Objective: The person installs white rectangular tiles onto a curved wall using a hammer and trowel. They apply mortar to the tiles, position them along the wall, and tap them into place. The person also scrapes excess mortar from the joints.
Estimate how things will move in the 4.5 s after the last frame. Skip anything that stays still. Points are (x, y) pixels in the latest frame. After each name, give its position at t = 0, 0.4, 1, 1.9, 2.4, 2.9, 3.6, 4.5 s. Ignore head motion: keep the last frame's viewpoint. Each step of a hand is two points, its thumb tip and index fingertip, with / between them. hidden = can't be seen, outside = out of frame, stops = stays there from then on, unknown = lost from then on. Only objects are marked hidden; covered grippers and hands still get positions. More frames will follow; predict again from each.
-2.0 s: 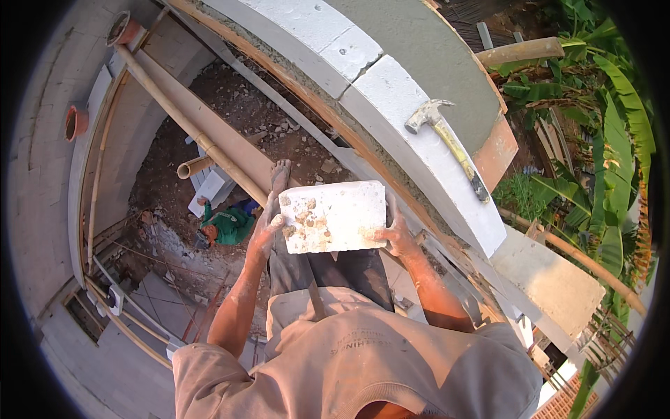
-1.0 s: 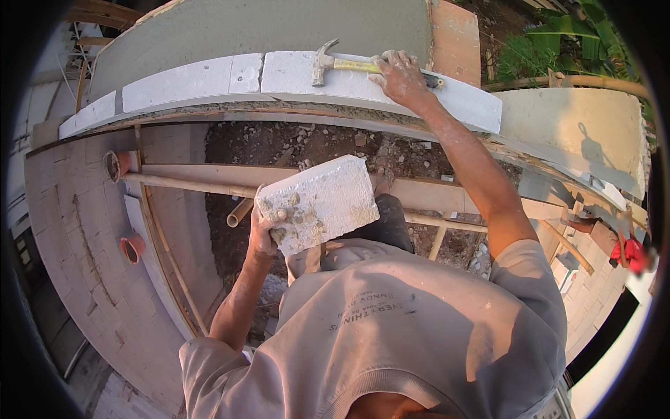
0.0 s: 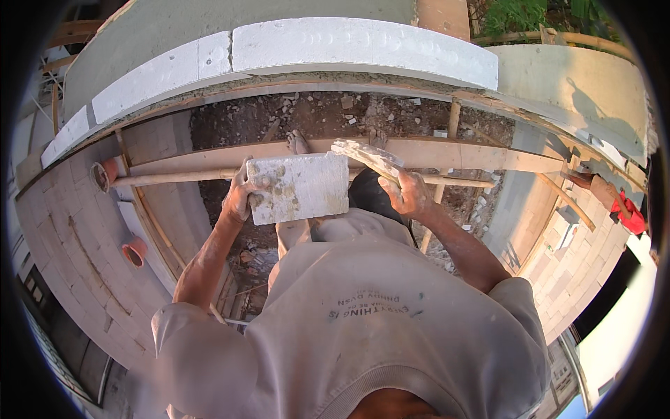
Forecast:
white rectangular block: (298, 188) (303, 192) (305, 178) (315, 172) (316, 169) (320, 168) (329, 151) (563, 79)
claw hammer with yellow handle: (377, 163) (367, 164) (384, 171) (393, 172) (407, 173) (394, 167) (411, 155) (419, 216)
left hand: (264, 184)/(260, 156) (271, 190)/(265, 161) (276, 175)/(268, 140) (286, 169)/(280, 132) (285, 162)/(285, 131) (292, 165)/(287, 127) (298, 144)/(296, 112) (569, 83)/(590, 41)
right hand: (383, 177)/(388, 169) (374, 183)/(383, 186) (390, 181)/(392, 177) (390, 186)/(396, 184) (397, 189)/(401, 188) (392, 179)/(401, 176) (404, 173)/(412, 173) (418, 221)/(409, 228)

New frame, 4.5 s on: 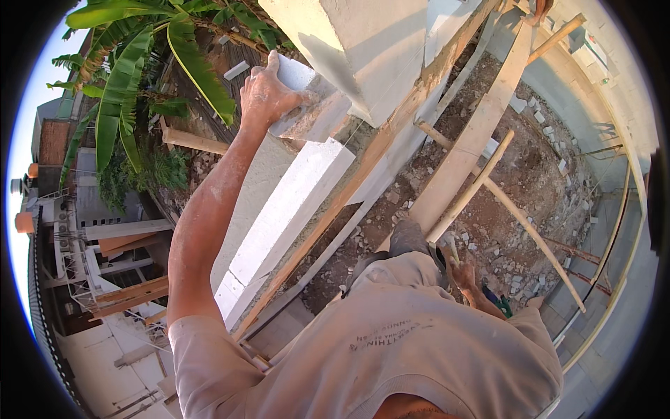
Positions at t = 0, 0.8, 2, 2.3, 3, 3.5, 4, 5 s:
white rectangular block: (309, 103) (341, 111) (356, 125) (356, 126) (323, 104) (241, 127) (285, 340) (407, 369)
claw hammer with yellow handle: (452, 253) (478, 250) (475, 267) (474, 266) (474, 252) (469, 217) (335, 199) (220, 307)
left hand: (307, 102)/(269, 57) (344, 115)/(320, 78) (355, 130)/(335, 94) (355, 129)/(334, 93) (319, 101)/(298, 69) (244, 146)/(202, 103) (300, 350)/(252, 347) (416, 369)/(402, 386)
right hand: (451, 259)/(456, 268) (476, 254)/(477, 269) (470, 269)/(470, 283) (471, 270)/(470, 285) (472, 258)/(471, 272) (467, 228)/(474, 232) (357, 199)/(359, 190) (230, 291)/(224, 283)

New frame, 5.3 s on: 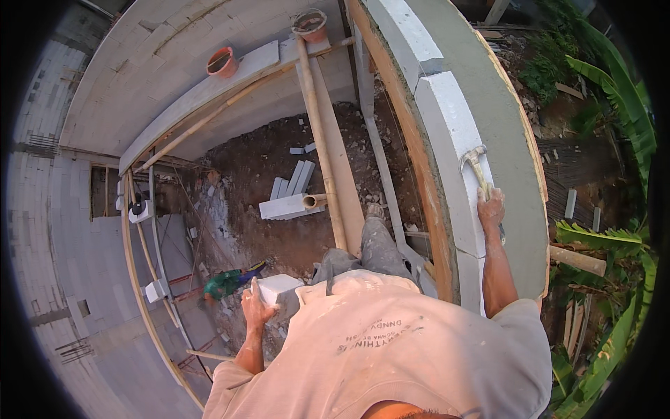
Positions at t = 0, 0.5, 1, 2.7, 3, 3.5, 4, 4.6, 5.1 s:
white rectangular block: (280, 293) (270, 241) (253, 180) (235, 44) (244, 19) (267, 1) (277, 28) (272, 32) (271, 29)
claw hammer with yellow handle: (482, 180) (483, 179) (484, 186) outside (397, 2) outside hidden hidden hidden
mortar trowel: hidden hidden hidden (309, 35) (309, 35) (309, 35) (309, 35) (318, 24) (314, 34)
left hand: (277, 308)/(253, 278) (269, 257)/(248, 226) (248, 193)/(231, 162) (238, 49)/(217, 44) (246, 24)/(224, 19) (269, 4)/(252, 1) (277, 31)/(266, 28) (271, 35)/(262, 31) (265, 26)/(260, 30)
right hand: (480, 190)/(488, 185) (480, 201)/(491, 196) (485, 210)/(496, 207) (410, 18)/(420, 16) (413, 21)/(421, 17) outside (309, 28)/(314, 32) (321, 22)/(326, 24) (316, 34)/(320, 38)

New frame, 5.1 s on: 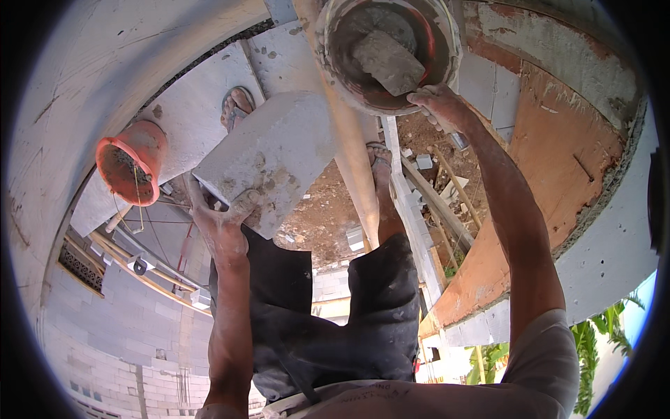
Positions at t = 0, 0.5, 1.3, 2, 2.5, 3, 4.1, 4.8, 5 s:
white rectangular block: (267, 162) (262, 121) (279, 113) (278, 123) (278, 118) (302, 100) (329, 92) (359, 78) (364, 75)
mortar trowel: (390, 64) (388, 66) (373, 117) (395, 148) (360, 50) (399, 73) (376, 58) (385, 64) (365, 82)
left hand: (254, 197)/(213, 161) (200, 163)/(213, 126) (217, 130)/(232, 107) (219, 140)/(241, 115) (215, 148)/(225, 119) (285, 153)/(231, 87) (324, 149)/(280, 71) (351, 132)/(311, 43) (358, 124)/(326, 39)
right hand: (409, 103)/(413, 105) (402, 135)/(407, 118) (382, 181)/(397, 185) (403, 200)/(414, 204) (376, 72)/(379, 73) (410, 126)/(409, 109) (374, 91)/(377, 81) (391, 119)/(401, 120) (374, 147)/(388, 148)

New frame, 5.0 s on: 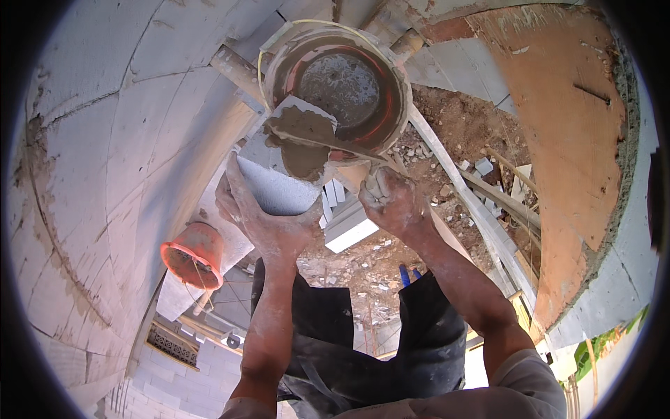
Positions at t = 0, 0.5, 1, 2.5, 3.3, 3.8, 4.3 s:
white rectangular block: (286, 157) (280, 160) (264, 176) (253, 180) (288, 146) (266, 161) (255, 162)
mortar trowel: (327, 145) (374, 108) (341, 109) (351, 114) (313, 170) (355, 97) (331, 112)
left hand: (313, 194)/(233, 155) (307, 200)/(226, 162) (291, 209)/(214, 176) (281, 213)/(192, 195) (236, 159)/(263, 158) (210, 185)/(244, 183) (201, 189)/(234, 181)
right hand: (364, 197)/(375, 193) (393, 168)/(404, 161) (374, 151)/(378, 151) (387, 155)/(394, 142) (312, 226)/(326, 214) (346, 138)/(351, 136) (342, 174)/(346, 164)

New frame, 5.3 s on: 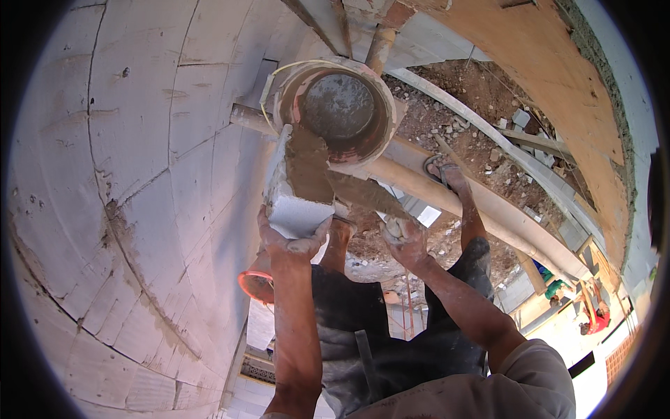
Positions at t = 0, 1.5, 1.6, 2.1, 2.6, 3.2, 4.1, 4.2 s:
white rectangular block: (299, 181) (306, 180) (306, 180) (298, 182) (303, 206) (285, 219) (535, 289) (551, 293)
mortar trowel: (364, 194) (373, 197) (364, 154) (372, 168) (333, 120) (382, 146) hidden hidden
left hand: (262, 208)/(292, 195) (269, 206)/(297, 194) (269, 203)/(299, 195) (261, 203)/(288, 197) (261, 237)/(287, 230) (230, 254)/(239, 228) (581, 290)/(570, 201) (590, 296)/(585, 212)
right hand: (383, 230)/(391, 213) (380, 233)/(387, 220) (368, 206)/(375, 192) (394, 224)/(397, 215) (345, 140)/(354, 145) (579, 241)/(579, 232) unknown

